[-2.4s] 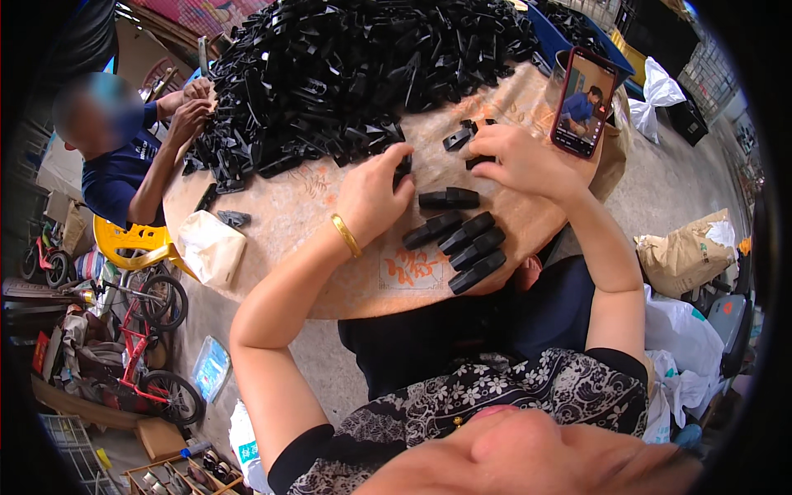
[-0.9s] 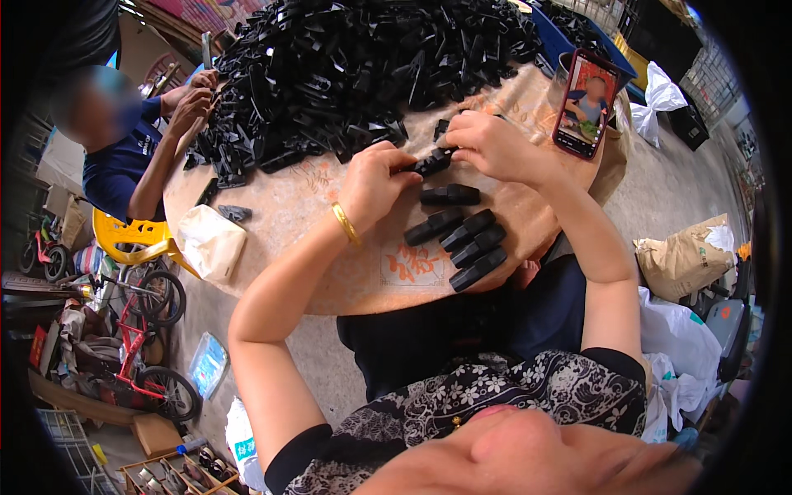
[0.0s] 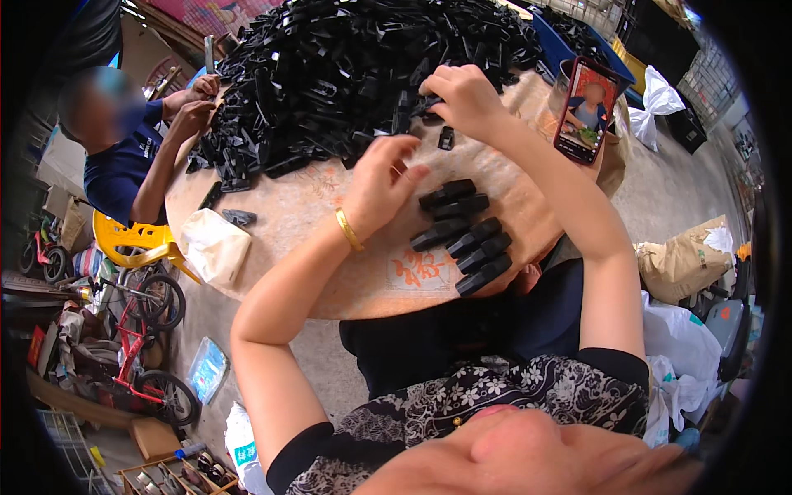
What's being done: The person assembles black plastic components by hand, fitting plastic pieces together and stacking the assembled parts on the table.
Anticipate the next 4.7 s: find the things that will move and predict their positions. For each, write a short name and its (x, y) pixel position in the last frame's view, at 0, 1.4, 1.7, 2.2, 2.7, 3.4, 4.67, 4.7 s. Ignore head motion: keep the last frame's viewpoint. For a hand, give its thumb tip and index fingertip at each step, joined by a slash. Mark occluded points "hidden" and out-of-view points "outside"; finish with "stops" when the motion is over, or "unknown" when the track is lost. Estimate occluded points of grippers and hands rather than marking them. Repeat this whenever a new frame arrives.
black plastic clip: (460, 208) (461, 220) (473, 238) stops
black plastic clip: (439, 234) (437, 238) (440, 253) stops
black plastic clip: (473, 238) (473, 250) (481, 269) stops
black plastic clip: (447, 194) (454, 204) (462, 221) stops
black plastic clip: (401, 120) (407, 179) (422, 182) (432, 184) (441, 187) (450, 204) stops
black plastic clip: hidden hidden hidden hidden hidden (389, 139) (428, 147) (433, 148)
small black plastic insert: (429, 103) (454, 181) (469, 188) (458, 175) hidden hidden hidden hidden
left hand: (427, 173)/(422, 151) (392, 174)/(404, 162) (413, 188)/(412, 172) (418, 194)/(413, 184) (426, 196)/(415, 186) (395, 150)/(386, 119) (420, 152)/(413, 138) (424, 152)/(417, 139)
right hand: (432, 107)/(428, 92) (459, 183)/(449, 168) (481, 196)/(473, 178) (466, 186)/(464, 168) (448, 188)/(450, 175) (433, 119)/(416, 86) (463, 145)/(445, 124) (466, 146)/(447, 125)

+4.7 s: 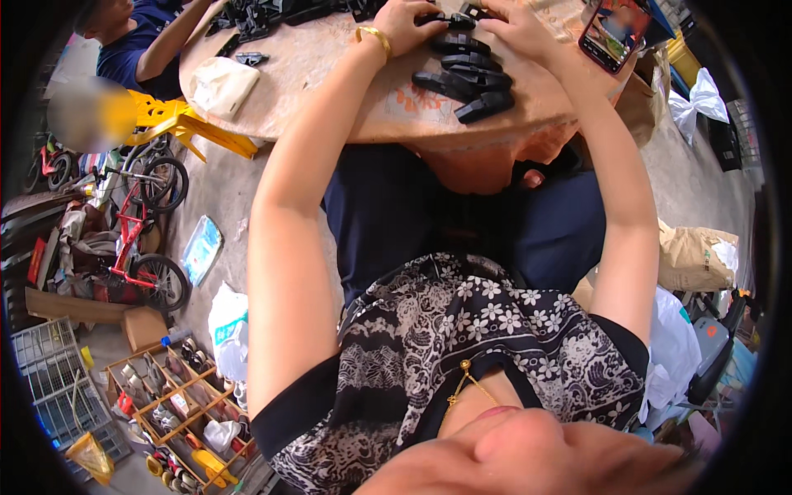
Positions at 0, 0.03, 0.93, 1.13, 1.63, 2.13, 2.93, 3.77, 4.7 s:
black plastic clip: (480, 77) (480, 77) (480, 77) (480, 77) (480, 77) (480, 77) (480, 100) (470, 107) (470, 107)
black plastic clip: (444, 85) (444, 85) (444, 85) (444, 85) (444, 85) (444, 85) (441, 124) (430, 123) (430, 123)
black plastic clip: (484, 106) (484, 106) (484, 106) (484, 106) (484, 106) (484, 106) (487, 133) (476, 147) (476, 147)
black plastic clip: (470, 62) (470, 62) (470, 62) (470, 62) (470, 62) (470, 62) (468, 89) (458, 95) (458, 95)
black plastic clip: (460, 45) (460, 45) (460, 45) (460, 45) (460, 45) (460, 45) (454, 75) (446, 78) (446, 78)
black plastic clip: (448, 21) (453, 22) (461, 59) (453, 61) (451, 65) (459, 71) hidden hidden hidden
small black plastic insert: (474, 11) (478, 12) (483, 53) (476, 55) hidden hidden hidden hidden hidden
small black plastic insert: outside outside outside outside outside outside (450, 10) (435, 25) (437, 20)
left hand: (440, 27)/(435, 15) (444, 27)/(438, 16) (445, 68)/(445, 50) (440, 71)/(444, 51) (432, 78)/(436, 58) (445, 81)/(448, 65) (452, 114)/(465, 89) (302, 210)/(306, 206) (308, 224)/(312, 209)
right hand: (482, 22)/(467, 1) (486, 22)/(468, 0) (493, 72)/(497, 57) (486, 67)/(490, 60) (483, 71)/(485, 53) (477, 76)/(478, 60) (467, 47)/(461, 28) (439, 58)/(437, 43) (436, 51)/(435, 36)

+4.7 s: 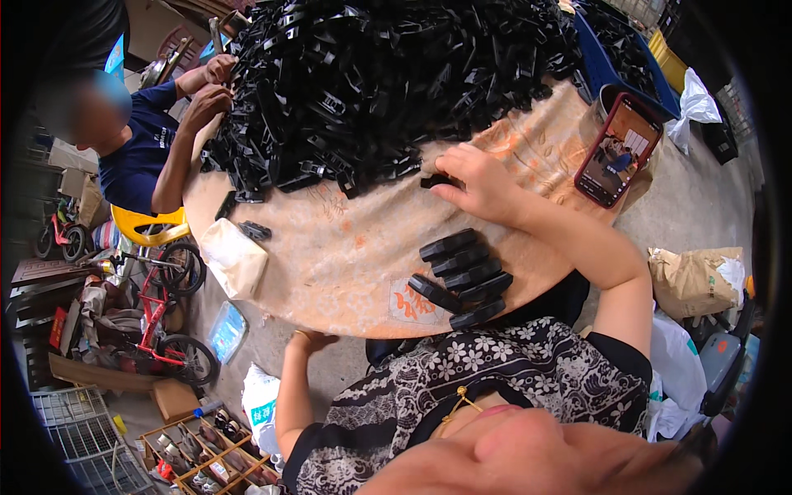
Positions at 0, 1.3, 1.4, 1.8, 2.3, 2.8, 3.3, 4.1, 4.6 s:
black plastic clip: hidden (409, 197) (414, 204) (417, 204) (406, 212) (409, 261) stops
black plastic clip: hidden hidden hidden hidden hidden hidden (334, 164) (404, 212) (413, 218)
small black plastic insert: (436, 181) (449, 168) (444, 177) (447, 194) hidden hidden hidden hidden hidden
small black plastic insert: hidden hidden hidden hidden hidden hidden (444, 194) (451, 227) (444, 205)
left hand: (331, 332)/(333, 315) (428, 232)/(437, 212) (436, 248)/(447, 228) (427, 219)/(432, 199) (421, 223)/(415, 213) (326, 174)/(333, 159) (337, 178)/(340, 157) (415, 235)/(414, 216) (404, 232)/(399, 218)
right hand: (435, 190)/(433, 171) (457, 176)/(456, 159) (454, 182)/(455, 165) (463, 200)/(459, 184) (450, 215)/(447, 202) (418, 190)/(409, 172) (449, 198)/(441, 181) (457, 231)/(451, 213) (455, 213)/(455, 199)

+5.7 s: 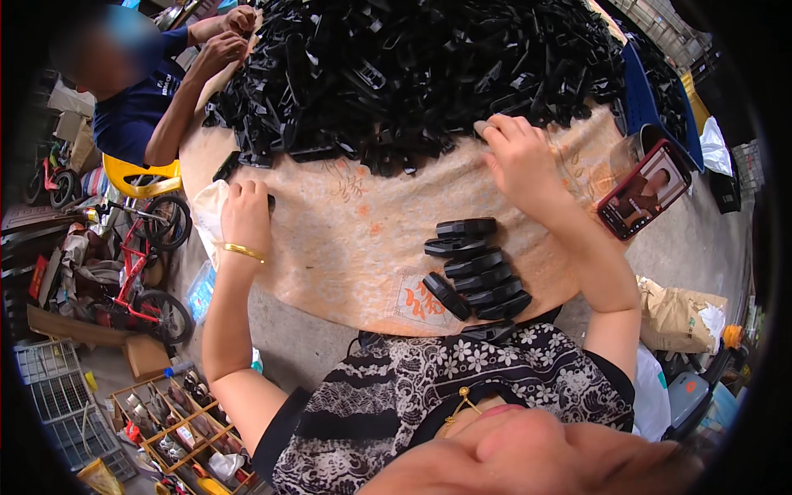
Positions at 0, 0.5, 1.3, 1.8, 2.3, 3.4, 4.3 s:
black plastic clip: (265, 202) (455, 193) (459, 187) (488, 229) (487, 238) stops
black plastic clip: hidden hidden hidden hidden (452, 171) (459, 194) (459, 197)
small black plastic insert: hidden (497, 150) (488, 183) hidden hidden hidden hidden
small black plastic insert: hidden hidden hidden hidden hidden (483, 163) (483, 193)
left hand: (261, 207)/(262, 194) (447, 202)/(461, 173) (441, 196)/(437, 184) (466, 235)/(471, 219) (452, 187)/(445, 142) (446, 200)/(448, 184) (439, 203)/(433, 191)
right hand: (485, 156)/(481, 132) (494, 155)/(491, 134) (497, 191)/(496, 176) (505, 122)/(496, 107) (468, 166)/(461, 131) (486, 175)/(477, 147) (488, 202)/(491, 185)

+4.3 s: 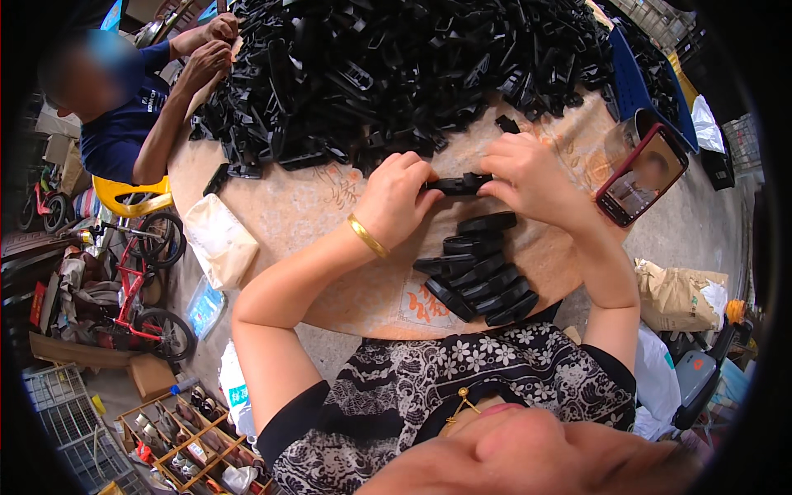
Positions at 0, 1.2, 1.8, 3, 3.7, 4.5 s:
black plastic clip: (454, 186) (462, 230) stops
black plastic clip: hidden (359, 92) (415, 139) (448, 194) (506, 272) (506, 272)
small black plastic insert: (507, 125) (469, 153) (468, 165) hidden hidden hidden
left hand: (435, 195)/(428, 183) (364, 109)/(366, 82) (392, 134)/(394, 116) (438, 201)/(431, 191) (362, 114)/(359, 90) (337, 114)/(344, 92)
right hand: (485, 190)/(486, 172) (481, 164)/(475, 142) (484, 179)/(479, 157) (472, 197)/(470, 185) (477, 166)/(475, 146) (482, 171)/(484, 152)

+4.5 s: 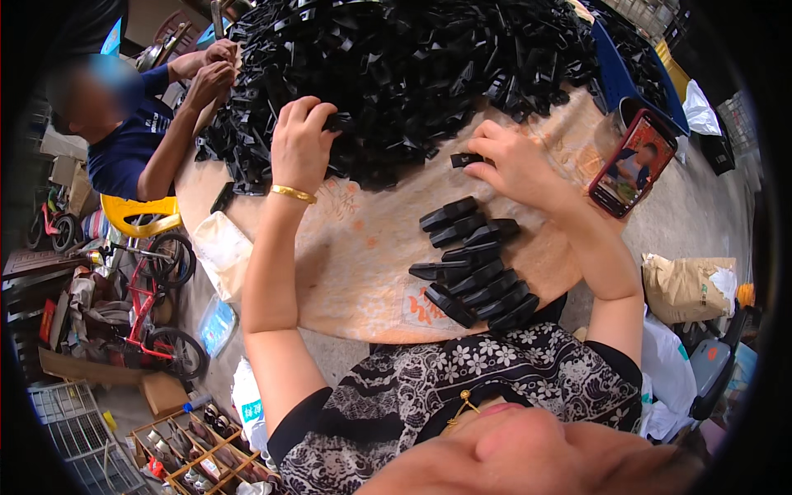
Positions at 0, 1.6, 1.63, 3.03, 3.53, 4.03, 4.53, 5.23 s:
black plastic clip: (334, 121) (482, 229) (483, 231) (498, 248) stops
black plastic clip: hidden hidden hidden (438, 161) (440, 157) (452, 213) (453, 216) (460, 203)
small black plastic insert: hidden hidden hidden (496, 160) (493, 171) (503, 154) (510, 162) (470, 193)
left hand: (329, 129)/(333, 108) (460, 241)/(469, 222) (461, 246)/(471, 226) (455, 227)/(479, 204) (433, 219)/(459, 200) (449, 223)/(471, 203) (445, 211)/(448, 193) (450, 219)/(447, 201)
right hand: (470, 171)/(471, 152) (485, 125)/(493, 84) (481, 128)/(492, 87) (514, 154)/(510, 145) (505, 176)/(492, 163) (514, 157)/(500, 142) (514, 167)/(503, 150) (485, 207)/(470, 188)

